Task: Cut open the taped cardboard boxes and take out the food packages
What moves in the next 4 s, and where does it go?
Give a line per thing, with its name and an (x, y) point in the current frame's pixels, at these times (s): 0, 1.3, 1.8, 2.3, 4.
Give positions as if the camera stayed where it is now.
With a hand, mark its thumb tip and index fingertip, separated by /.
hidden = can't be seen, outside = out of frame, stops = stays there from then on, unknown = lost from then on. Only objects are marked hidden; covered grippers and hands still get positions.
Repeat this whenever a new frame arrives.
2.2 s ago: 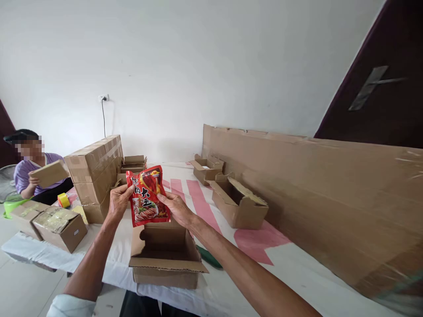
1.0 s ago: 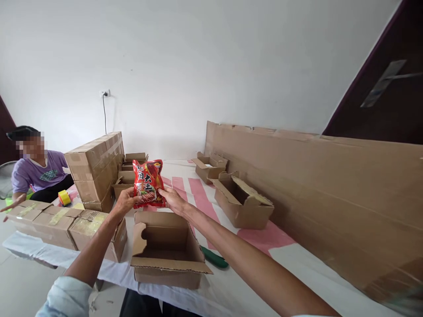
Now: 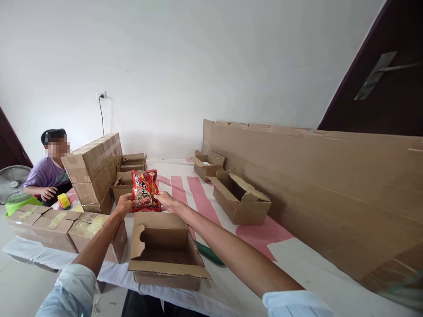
red snack packet: (145, 191) (144, 170) (134, 198) (134, 197) (137, 173)
green utility knife: (209, 254) (209, 254) (209, 254) (207, 239) (206, 234)
right hand: (148, 193)/(147, 195) (169, 189)/(166, 187) (198, 236)/(197, 235) (200, 242)/(201, 242) (204, 244)/(202, 240)

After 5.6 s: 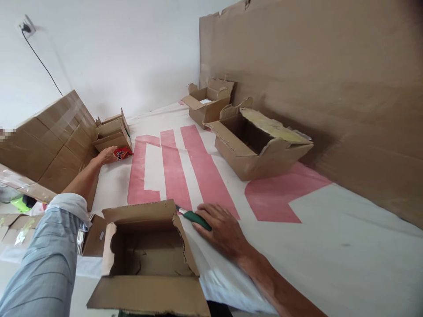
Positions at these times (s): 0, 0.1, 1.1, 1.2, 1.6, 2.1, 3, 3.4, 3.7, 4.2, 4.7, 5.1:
small brown cardboard box: (149, 255) (149, 255) (149, 255) (149, 255) (149, 255) (149, 255) (149, 255) (149, 255) (153, 245) (114, 161) (113, 153) (112, 151)
left hand: (121, 156)/(119, 149) (120, 158)/(119, 149) (121, 176)/(122, 164) (120, 171)/(121, 163) (115, 158)/(114, 154) (126, 164)/(125, 159) (119, 161)/(117, 151) (123, 165)/(121, 166) outside/(152, 269) (111, 180)/(113, 171) (112, 160)/(111, 153) (112, 168)/(109, 154)

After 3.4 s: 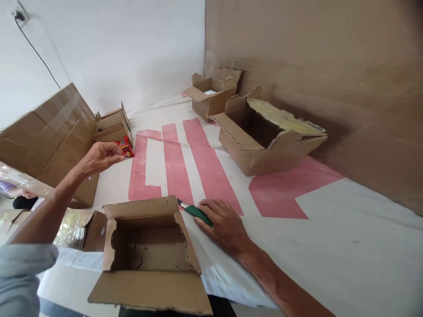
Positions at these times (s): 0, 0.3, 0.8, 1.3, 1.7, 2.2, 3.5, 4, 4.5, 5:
small brown cardboard box: (149, 250) (153, 235) (114, 156) (112, 147) (111, 146) (111, 156) stops
small cardboard box with wide yellowish tape: (81, 231) (81, 231) (81, 231) (81, 231) (81, 231) (81, 231) (83, 286) (95, 275) (98, 272) (98, 272)
green utility knife: (197, 213) (196, 212) (195, 211) (197, 211) (196, 212) (199, 213) (193, 220) (152, 235) (148, 231) (150, 232)
left hand: (123, 160)/(120, 161) outside/(152, 263) (111, 175)/(113, 166) (112, 154)/(111, 147) (112, 163)/(109, 149) (79, 190)/(79, 179) (78, 256)/(81, 241) (81, 265)/(86, 246) (83, 263)/(88, 247) (84, 262)/(86, 250)
right hand: (197, 214)/(194, 210) (195, 212)/(193, 210) (197, 212)/(194, 208) (199, 211)/(195, 208) (198, 213)/(194, 208) (201, 218)/(201, 214) (186, 225)/(189, 218) (147, 244)/(153, 231) stops

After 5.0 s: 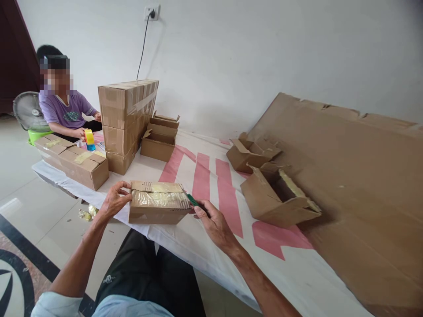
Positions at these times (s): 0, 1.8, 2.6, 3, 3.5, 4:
small cardboard box with wide yellowish tape: (159, 203) (164, 203) (167, 199) (169, 201) (172, 208) (172, 205)
green utility knife: (194, 202) (174, 183) (224, 222) (256, 228) stops
left hand: (132, 196)/(131, 190) (136, 201)/(143, 192) (147, 207)/(145, 178) (146, 215)/(147, 176) stops
right hand: (194, 205)/(189, 204) (172, 184)/(186, 193) (215, 222)/(215, 225) (207, 203)/(204, 200) unknown

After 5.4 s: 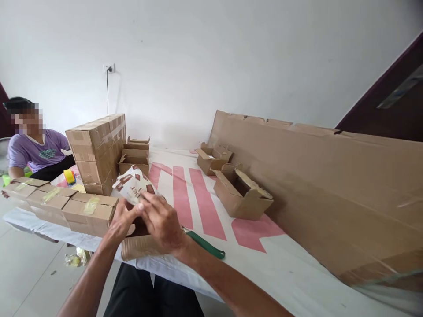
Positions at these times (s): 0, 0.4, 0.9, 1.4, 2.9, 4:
small cardboard box with wide yellowish tape: (142, 240) (142, 240) (142, 240) (142, 240) (142, 240) (166, 239)
white Super Meal packets: (134, 188) (136, 192) (149, 183) (146, 158) (174, 199) (179, 203)
left hand: (143, 205)/(141, 192) (136, 195)/(136, 188) (140, 177)/(138, 171) (142, 176)/(135, 172) (153, 213)/(150, 201) (151, 235)/(144, 232)
right hand: (144, 208)/(135, 200) (157, 196)/(155, 191) (162, 181)/(158, 178) (153, 171)/(157, 164) (178, 212)/(177, 211) (185, 212)/(187, 216)

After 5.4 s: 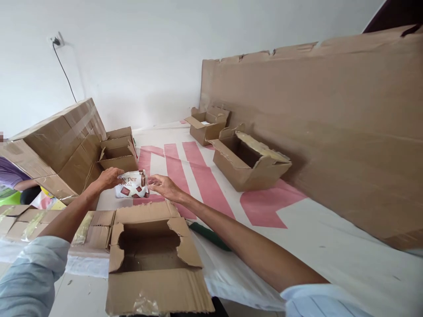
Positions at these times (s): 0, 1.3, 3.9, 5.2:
small cardboard box with wide yellowish tape: (153, 251) (154, 236) (119, 159) (119, 159)
green utility knife: (210, 236) (210, 236) (210, 236) (219, 224)
white Super Meal packets: (132, 184) (123, 166) hidden hidden
left hand: (121, 182)/(122, 181) (138, 202)/(140, 205) unknown
right hand: (148, 188)/(147, 183) (203, 199)/(198, 196) (203, 199)/(197, 197) (213, 232)/(216, 233)

